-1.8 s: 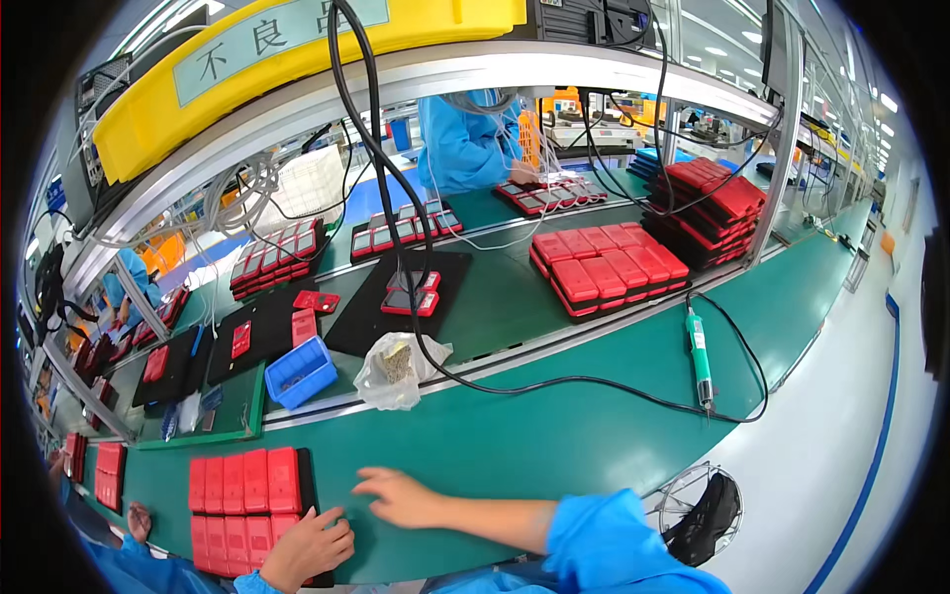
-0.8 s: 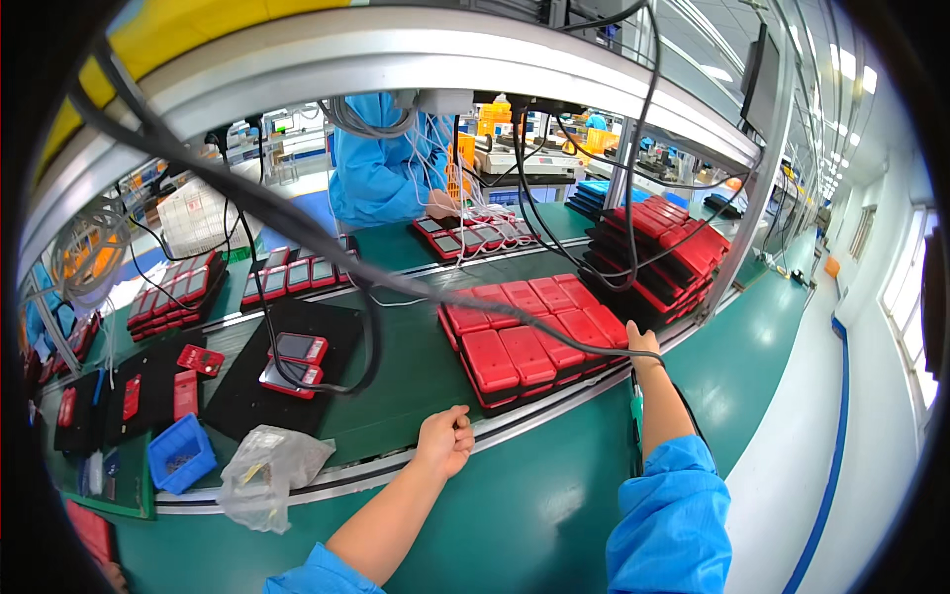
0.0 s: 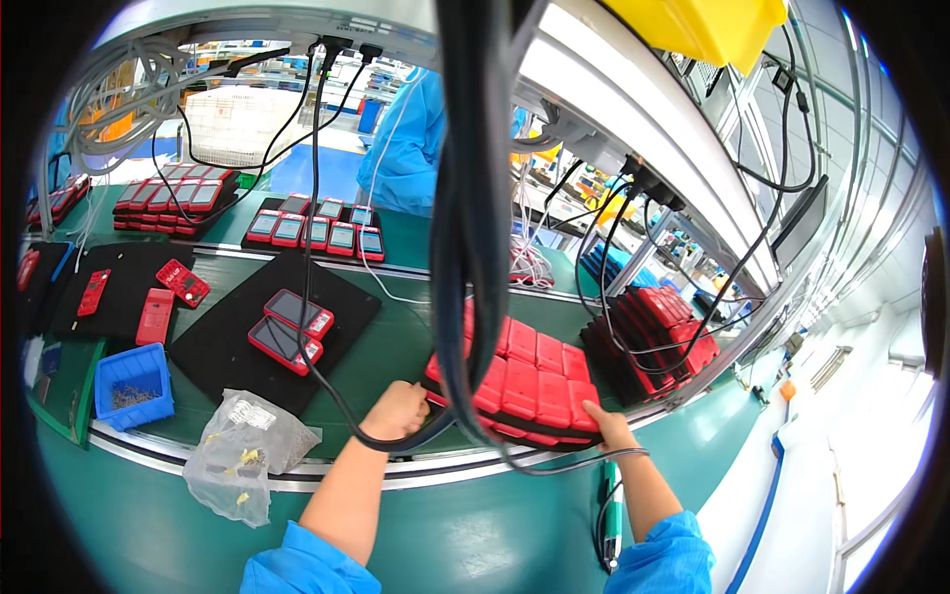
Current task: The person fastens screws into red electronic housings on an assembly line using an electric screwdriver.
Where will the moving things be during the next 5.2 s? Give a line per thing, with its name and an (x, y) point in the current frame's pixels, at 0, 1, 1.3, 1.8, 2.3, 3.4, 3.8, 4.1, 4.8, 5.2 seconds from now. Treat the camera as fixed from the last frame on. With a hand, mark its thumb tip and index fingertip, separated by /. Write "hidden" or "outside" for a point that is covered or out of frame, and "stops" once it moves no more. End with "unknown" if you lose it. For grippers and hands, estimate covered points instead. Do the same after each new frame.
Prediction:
black foam tray of red housings: (515, 376) (469, 424) (475, 426) (453, 500) outside outside stops
red electronic housing: hidden (544, 472) (544, 469) (509, 567) outside outside outside outside outside outside
left hand: (425, 391)/(422, 401) (409, 514)/(407, 534) (404, 511)/(394, 526) (346, 586)/(353, 588) outside outside unknown
right hand: (588, 404)/(591, 422) (562, 478)/(579, 473) (575, 449)/(552, 459) (555, 557)/(525, 574) outside outside outside outside unknown

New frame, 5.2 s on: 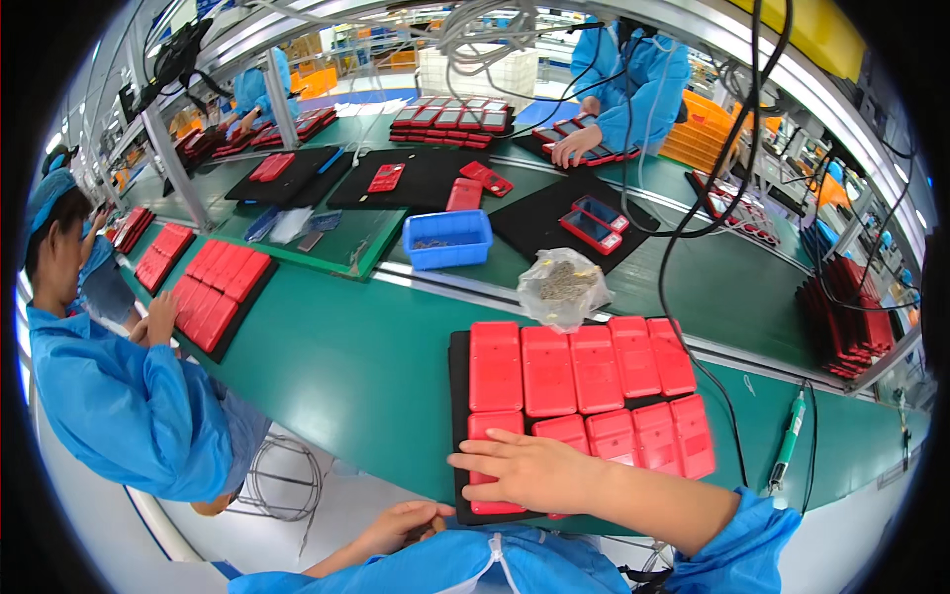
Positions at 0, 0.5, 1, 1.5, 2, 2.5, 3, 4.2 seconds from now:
black foam tray of red housings: (579, 414) (577, 418) (548, 431) stops
red electronic housing: (496, 462) (493, 466) (430, 424) stops
green electric screwdriver: (787, 441) (787, 441) (787, 441) (788, 433) (820, 428) (838, 408) (827, 429) (799, 427)
handful of small screws: hidden hidden hidden hidden (612, 445) hidden hidden (595, 416)
left hand: (433, 506)/(452, 512) (422, 448)/(438, 446) (360, 396)/(370, 396) (517, 364)/(539, 372) (640, 423)/(639, 439) (637, 445)/(633, 458) (637, 478)/(627, 469) (618, 390)/(633, 407)
right hand: (501, 493)/(471, 488) (718, 414)/(698, 413) (678, 482)/(673, 475) (772, 460)/(788, 456) (816, 442)/(814, 416) (818, 416)/(815, 368) (817, 437)/(831, 400) (752, 420)/(786, 399)

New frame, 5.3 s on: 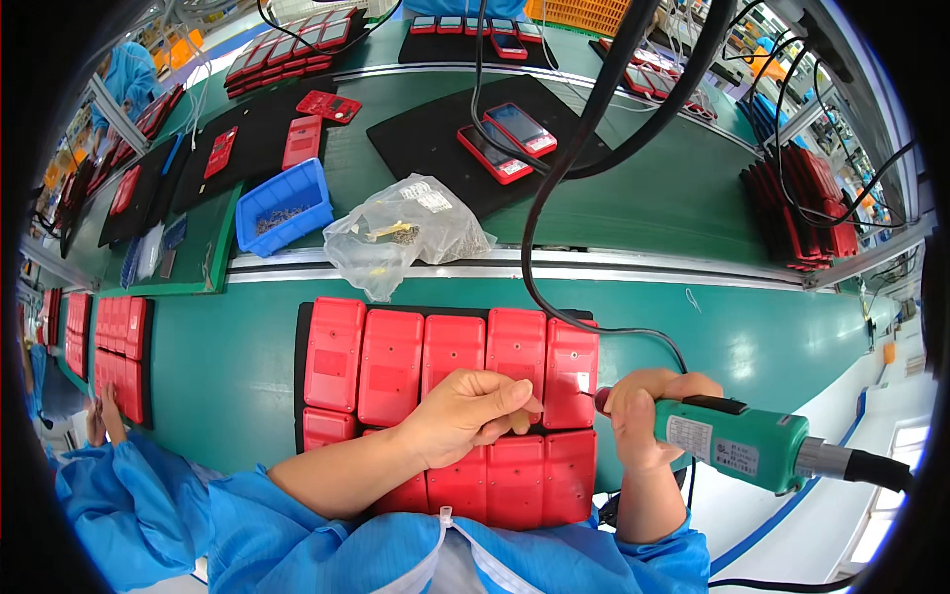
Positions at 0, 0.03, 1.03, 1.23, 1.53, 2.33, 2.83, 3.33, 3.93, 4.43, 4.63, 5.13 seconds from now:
green electric screwdriver: (720, 438) (721, 438) (714, 551) (703, 556) (698, 561) (762, 495) (757, 484) (747, 500) (678, 482) (664, 491) (650, 509) (678, 408)
handful of small screws: hidden hidden (497, 422) (492, 423) (503, 428) hidden hidden hidden (392, 416) (402, 427) (402, 426) (404, 417)
left hand: (520, 387)/(540, 406) (520, 385)/(541, 405) (516, 374)/(536, 408) (511, 373)/(530, 409) (520, 375)/(533, 416) (511, 436)/(520, 431) (506, 442)/(510, 445) (524, 414)/(525, 426) (383, 367)/(408, 368) (406, 379)/(429, 373) (407, 382)/(427, 375) (405, 373)/(427, 371)
right hand: (634, 395)/(679, 379) (630, 395)/(673, 381) (638, 514)/(699, 481) (618, 506)/(692, 488) (619, 515)/(693, 502) (690, 487)/(734, 455) (670, 486)/(723, 445) (708, 503)/(746, 453) (588, 443)/(630, 417) (580, 446)/(619, 425) (565, 453)/(599, 437) (571, 382)/(606, 355)

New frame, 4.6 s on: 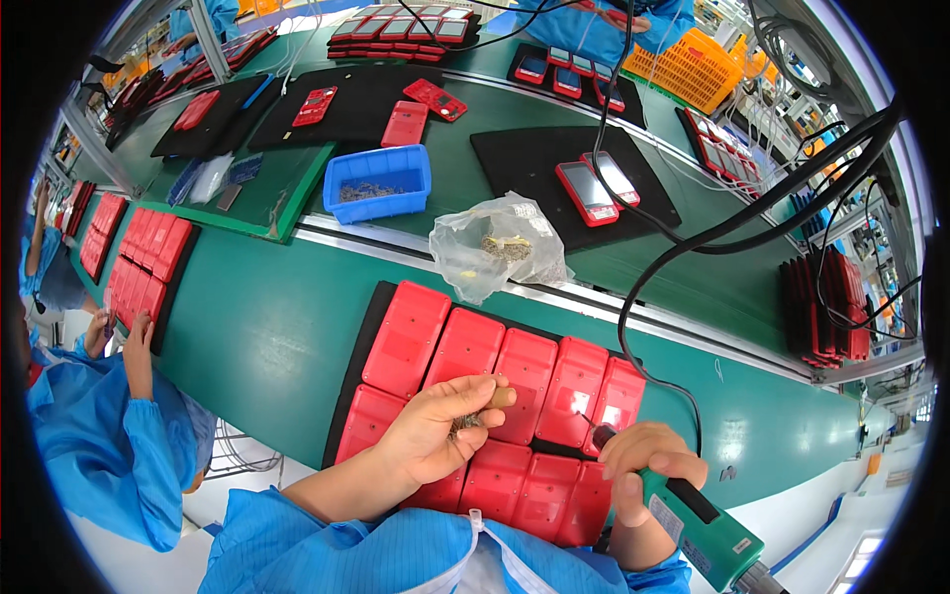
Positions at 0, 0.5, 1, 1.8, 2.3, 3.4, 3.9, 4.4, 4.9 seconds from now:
green electric screwdriver: (687, 521) (716, 446) (712, 435) (745, 521) (730, 520) (726, 511) (728, 506) (673, 478) (668, 472)
handful of small screws: (465, 423) (469, 416) (469, 417) hidden hidden hidden hidden (423, 451) (427, 451)
left hand: (482, 383)/(499, 382) (481, 375)/(502, 378) (484, 372)/(497, 391) (533, 459)/(516, 453) (534, 472)/(520, 460) (537, 477)/(518, 461) (470, 418)/(492, 408) (429, 405)/(456, 407) (437, 409)/(462, 408)
right hand: (622, 470)/(662, 457) (633, 413)/(671, 394) (634, 404)/(659, 388) (715, 506)/(765, 460) (668, 511)/(727, 463) (661, 501)/(709, 455) (666, 482)/(716, 436) (597, 443)/(644, 409) (585, 439)/(631, 405)

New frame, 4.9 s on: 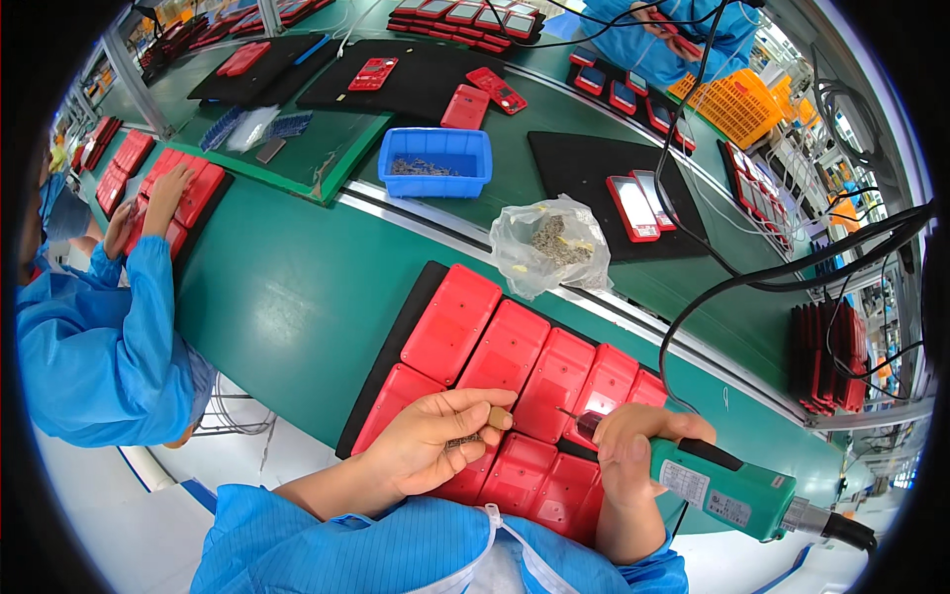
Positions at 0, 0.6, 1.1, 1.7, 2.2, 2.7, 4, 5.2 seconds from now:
green electric screwdriver: (705, 478) (711, 465) (714, 465) (711, 469) (703, 474) (699, 434) (719, 541) (739, 536)
handful of small screws: (462, 440) (458, 431) (458, 430) (461, 437) (461, 440) hidden (502, 420) (515, 444)
left hand: (479, 398)/(503, 400) (464, 382)/(483, 405) (466, 380)/(497, 404) (471, 392)/(489, 416) (480, 400)/(501, 416) (474, 391)/(490, 416) (500, 384)/(536, 367) (525, 410)/(547, 420)
right hand: (633, 442)/(681, 414) (638, 427)/(691, 391) (642, 426)/(685, 399) (642, 428)/(683, 408) (617, 436)/(666, 417) (607, 397)/(609, 409) (666, 514)/(723, 485) (711, 522)/(755, 477)

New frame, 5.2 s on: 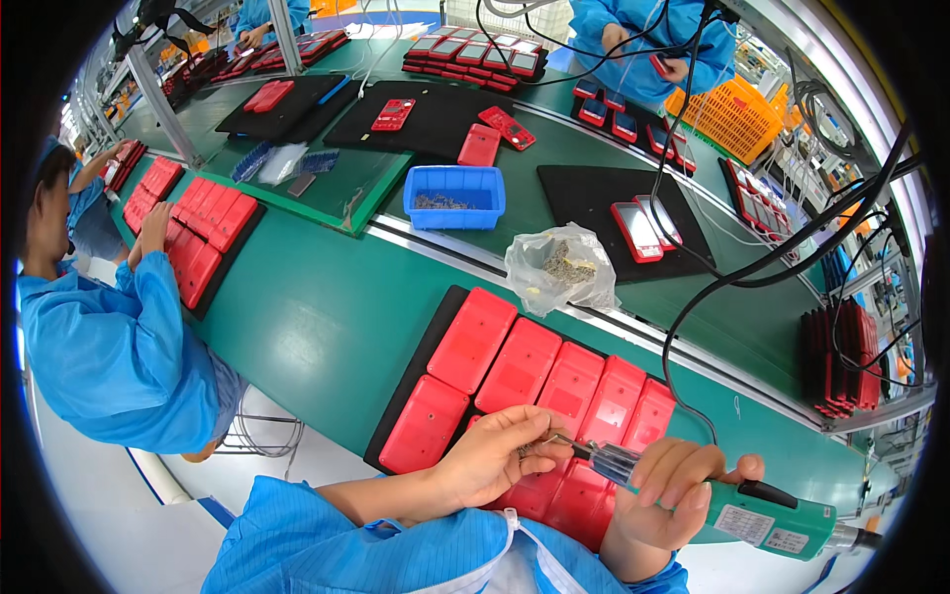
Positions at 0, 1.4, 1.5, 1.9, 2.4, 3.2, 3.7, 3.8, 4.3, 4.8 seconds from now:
green electric screwdriver: (739, 509) (727, 488) (727, 487) (716, 485) (704, 450) (652, 439) (643, 413) (639, 404) (697, 455) (657, 521)
handful of small screws: (531, 445) hidden hidden hidden hidden hidden hidden hidden (460, 436) (476, 438)
left hand: (540, 413)/(561, 423) (529, 452)/(527, 470) (532, 468)/(530, 470) (530, 475)/(529, 467) (535, 471)/(529, 459) (454, 396)/(477, 406) (458, 395)/(487, 398) (457, 392)/(483, 392) (471, 400)/(491, 413) (485, 395)/(508, 402)
right hand: (709, 495)/(750, 454) (702, 477)/(741, 430) (696, 478)/(735, 428) (675, 482)/(714, 435) (656, 462)/(691, 411) (579, 413)/(619, 379) (555, 385)/(588, 365) (550, 382)/(588, 361) (623, 413)/(688, 379) (620, 513)/(678, 469)

